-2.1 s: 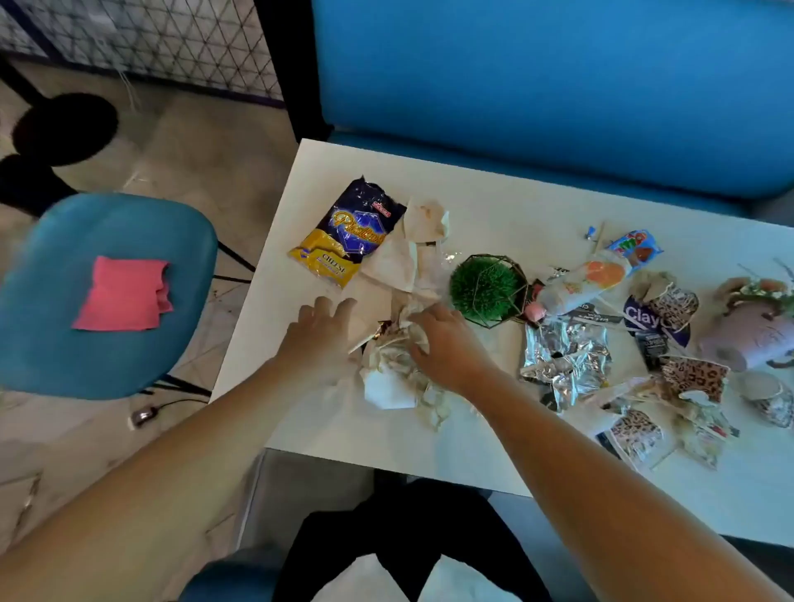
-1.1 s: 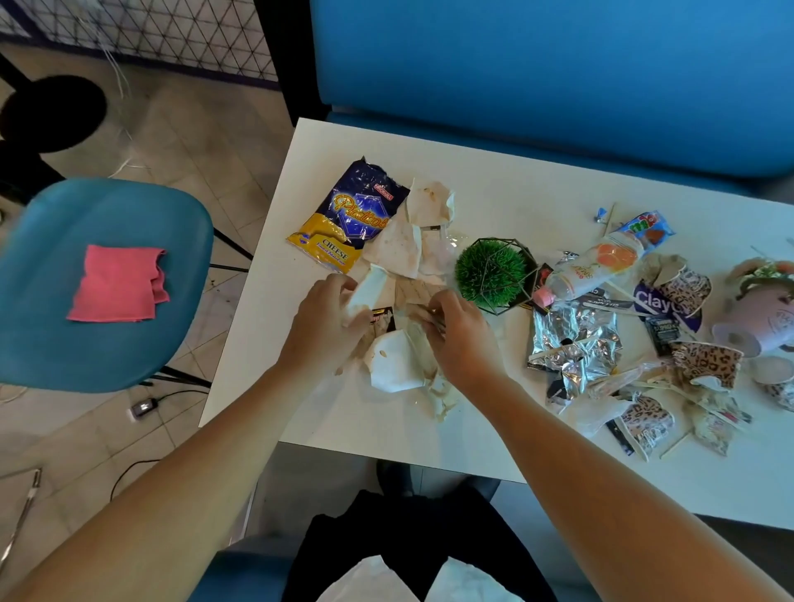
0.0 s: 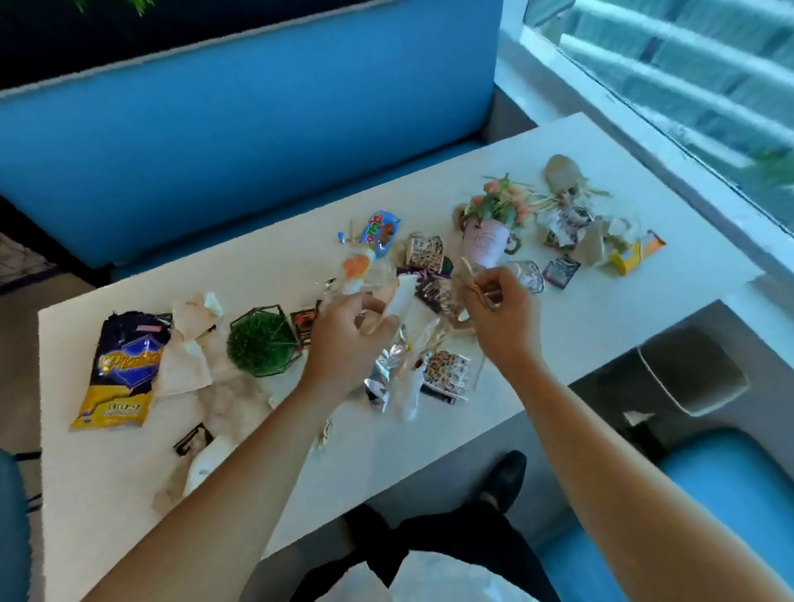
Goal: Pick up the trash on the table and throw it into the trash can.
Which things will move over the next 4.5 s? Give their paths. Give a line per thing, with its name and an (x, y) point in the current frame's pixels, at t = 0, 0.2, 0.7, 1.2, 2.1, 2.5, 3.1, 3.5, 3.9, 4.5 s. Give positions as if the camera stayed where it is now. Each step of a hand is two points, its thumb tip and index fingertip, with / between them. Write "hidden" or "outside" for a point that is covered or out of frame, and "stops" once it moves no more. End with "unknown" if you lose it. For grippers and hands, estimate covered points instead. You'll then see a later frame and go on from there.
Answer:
white paper scrap: (401, 298) (517, 291) (727, 328) (722, 353) hidden hidden hidden hidden hidden hidden
crumpled brown napkin: (465, 279) (552, 286) (715, 345) (699, 380) (673, 367) (662, 362) stops
wooden stirrer: hidden hidden (627, 242) (627, 242) (627, 242) (627, 242) (627, 242) (630, 242) (646, 216) (616, 215)
left hand: (394, 316)/(386, 312) (508, 306)/(499, 302) (724, 332)/(712, 329) (726, 355)/(711, 356) (708, 288)/(705, 278) (684, 248)/(682, 240) (657, 234)/(650, 218) (646, 231)/(639, 218) (662, 213)/(656, 216) (640, 206)/(638, 212)
right hand: (461, 280)/(475, 290) (576, 278)/(585, 291) (784, 326)/(781, 346) (745, 370)/(748, 376) (734, 312)/(740, 295) (695, 270)/(695, 256) (662, 246)/(660, 240) (647, 257)/(649, 251) (660, 233)/(661, 231) (663, 249)/(642, 232)

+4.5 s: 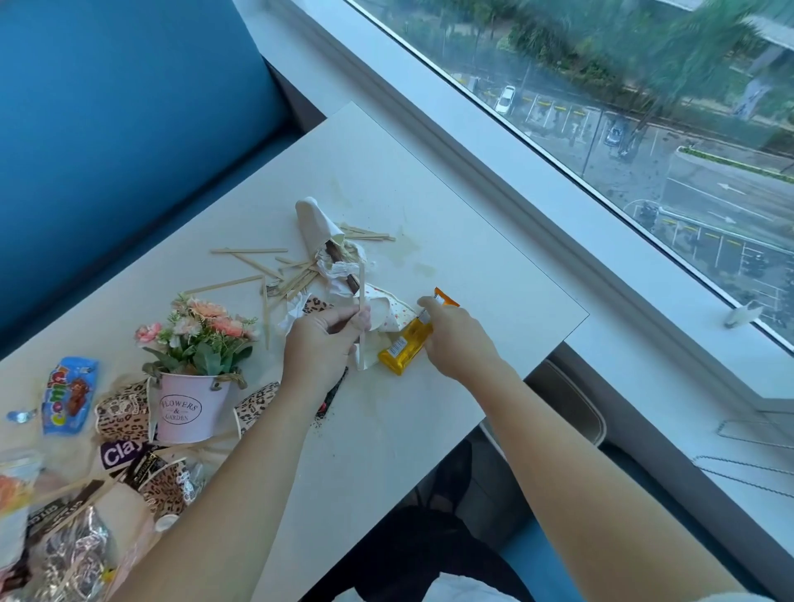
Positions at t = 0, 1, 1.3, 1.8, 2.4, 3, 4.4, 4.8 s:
wooden stirrer: (362, 304) (351, 284) (334, 286) (307, 289) (403, 311) (501, 333) hidden hidden
yellow snack wrapper: (417, 331) (370, 304) (351, 309) (333, 314) (360, 315) (520, 368) hidden hidden
dotted white paper cup: (388, 309) (388, 309) (388, 309) (388, 309) (408, 302) (561, 370) hidden hidden
left hand: (366, 308)/(371, 312) (346, 301)/(363, 293) (343, 311)/(350, 304) (326, 316)/(327, 309) (351, 316)/(356, 306) (514, 362)/(515, 346) (472, 359)/(472, 341) (325, 359)/(326, 342)
right hand: (441, 331)/(420, 301) (375, 316)/(389, 339) (365, 317)/(371, 328) (372, 322)/(384, 273) (408, 314)/(427, 279) (571, 384)/(592, 356) (495, 357)/(501, 323) (347, 355)/(377, 331)

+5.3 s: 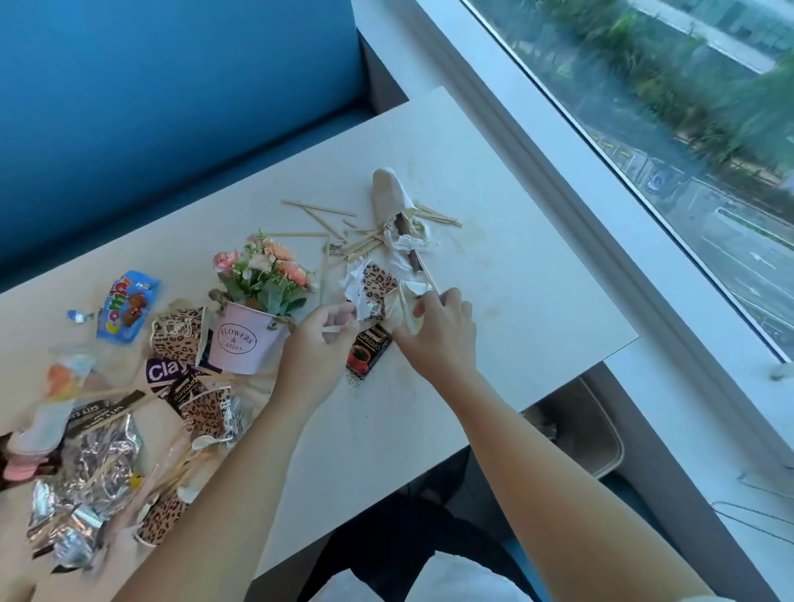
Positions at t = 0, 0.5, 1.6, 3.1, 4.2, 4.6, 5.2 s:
flattened cream paper cup: (402, 310) (392, 316) (350, 272) (442, 302) hidden hidden hidden
flattened white paper cup: (390, 196) (390, 196) (388, 197) (526, 299) hidden hidden hidden
left hand: (353, 318)/(355, 307) (370, 293)/(360, 269) (331, 280)/(325, 265) (437, 319)/(423, 307) (607, 445)/(576, 405) (564, 399)/(547, 368) (388, 367)/(372, 346)
right hand: (400, 319)/(418, 318) (392, 337)/(391, 324) (390, 218)/(387, 200) (552, 310)/(545, 299) (627, 483)/(632, 456) (614, 414)/(616, 384) (401, 357)/(407, 334)

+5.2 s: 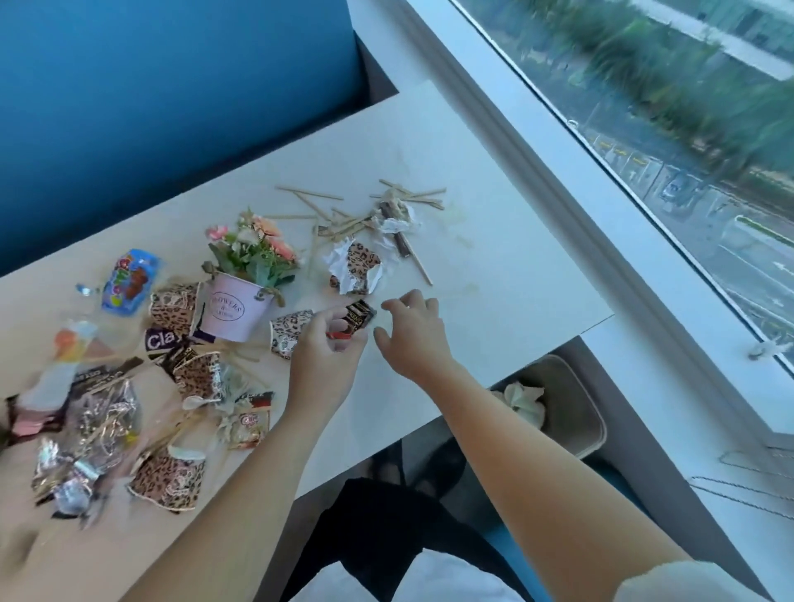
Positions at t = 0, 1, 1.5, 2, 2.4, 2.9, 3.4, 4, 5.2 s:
black coffee sachet: (354, 318) (352, 308) (320, 282) (297, 286) (292, 283) (325, 268) (413, 274) (568, 365) hidden
leopard-print cup with tissue: (356, 266) (356, 266) (356, 266) (350, 260) (355, 257) (391, 248) (515, 294) (620, 417) (522, 396)
left hand: (362, 330)/(348, 311) (320, 309)/(312, 289) (315, 286)/(318, 287) (293, 291)/(296, 295) (291, 288)/(293, 296) (321, 271)/(325, 280) (409, 282)/(413, 288) (564, 376)/(564, 377) (535, 307)/(535, 294)
right hand: (378, 326)/(387, 307) (357, 303)/(366, 306) (379, 272)/(364, 244) (346, 268)/(364, 236) (354, 262)/(360, 252) (387, 254)/(397, 234) (510, 298)/(522, 283) (610, 426)/(626, 410) (573, 330)/(576, 310)

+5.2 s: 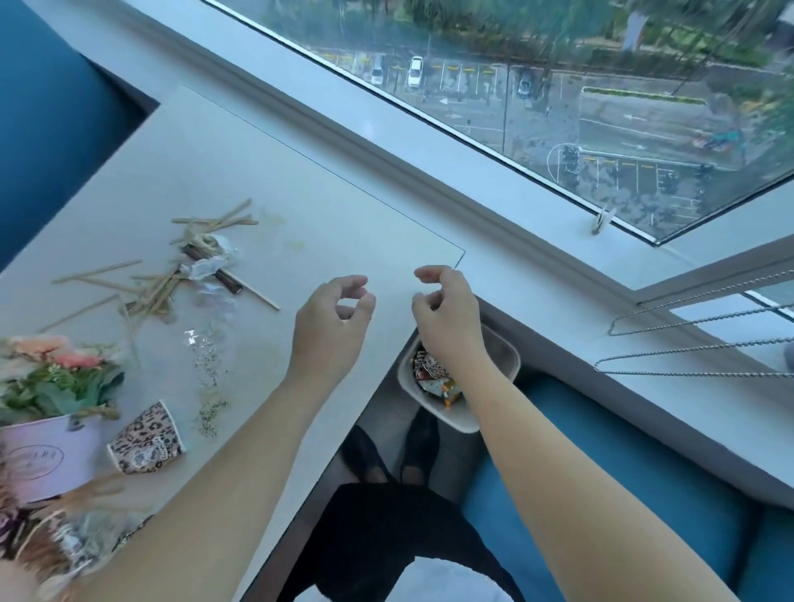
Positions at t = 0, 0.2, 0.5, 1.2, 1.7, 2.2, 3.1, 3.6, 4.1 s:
wooden stirrer: (253, 290) (253, 290) (253, 290) (237, 282) (220, 314) (177, 333) (164, 329) (175, 328) (270, 321)
crumpled tissue with brown wrapper and stick: (210, 261) (210, 261) (210, 261) (210, 261) (210, 261) (207, 256) (195, 254) (212, 246) (317, 233)
left hand: (368, 293)/(367, 278) (298, 293)/(296, 278) (220, 309)/(219, 292) (184, 316)/(179, 299) (191, 303)/(205, 307) (154, 306)/(168, 319) (145, 309)/(161, 322) (149, 302)/(165, 311) (254, 299)/(263, 301)
right hand: (422, 294)/(417, 273) (357, 282)/(351, 260) (279, 290)/(273, 268) (260, 295)/(249, 286) (228, 324)/(224, 316) (200, 269)/(198, 238) (198, 254)/(192, 255) (206, 252)/(198, 251) (317, 249)/(313, 244)

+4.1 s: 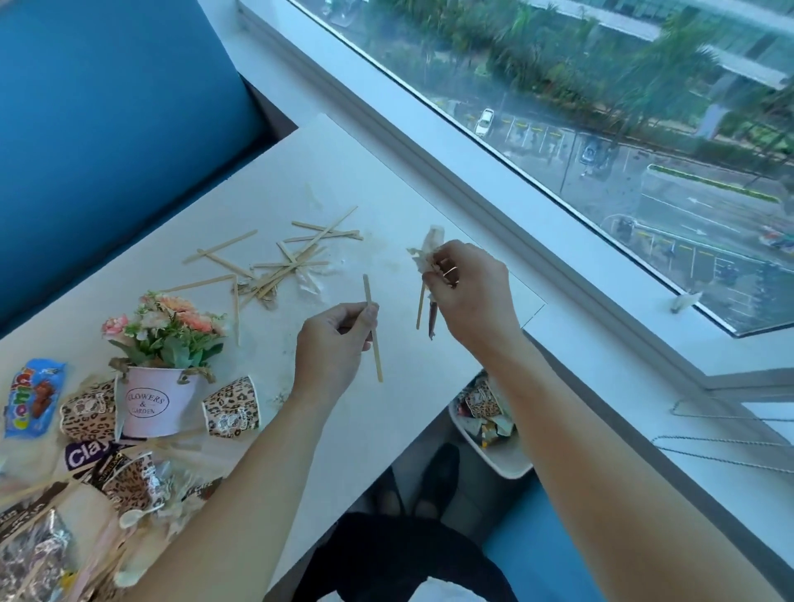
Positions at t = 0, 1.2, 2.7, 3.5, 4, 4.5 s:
wooden stirrer: (373, 328) (536, 421) hidden hidden hidden hidden
crumpled tissue with brown wrapper and stick: (429, 261) (523, 405) hidden hidden hidden hidden
wooden stirrer with white wrapper: (298, 267) (298, 267) (296, 262) (273, 266) (281, 274) (282, 280)
left hand: (369, 305)/(373, 309) (518, 397)/(511, 385) (216, 318)/(212, 302) (244, 294)/(242, 275) (267, 300)/(268, 300) (265, 303)/(261, 306)
right hand: (434, 275)/(433, 270) (540, 421)/(539, 398) (316, 295)/(315, 283) (273, 292)/(278, 303) (261, 308)/(274, 303) (249, 281)/(274, 287)

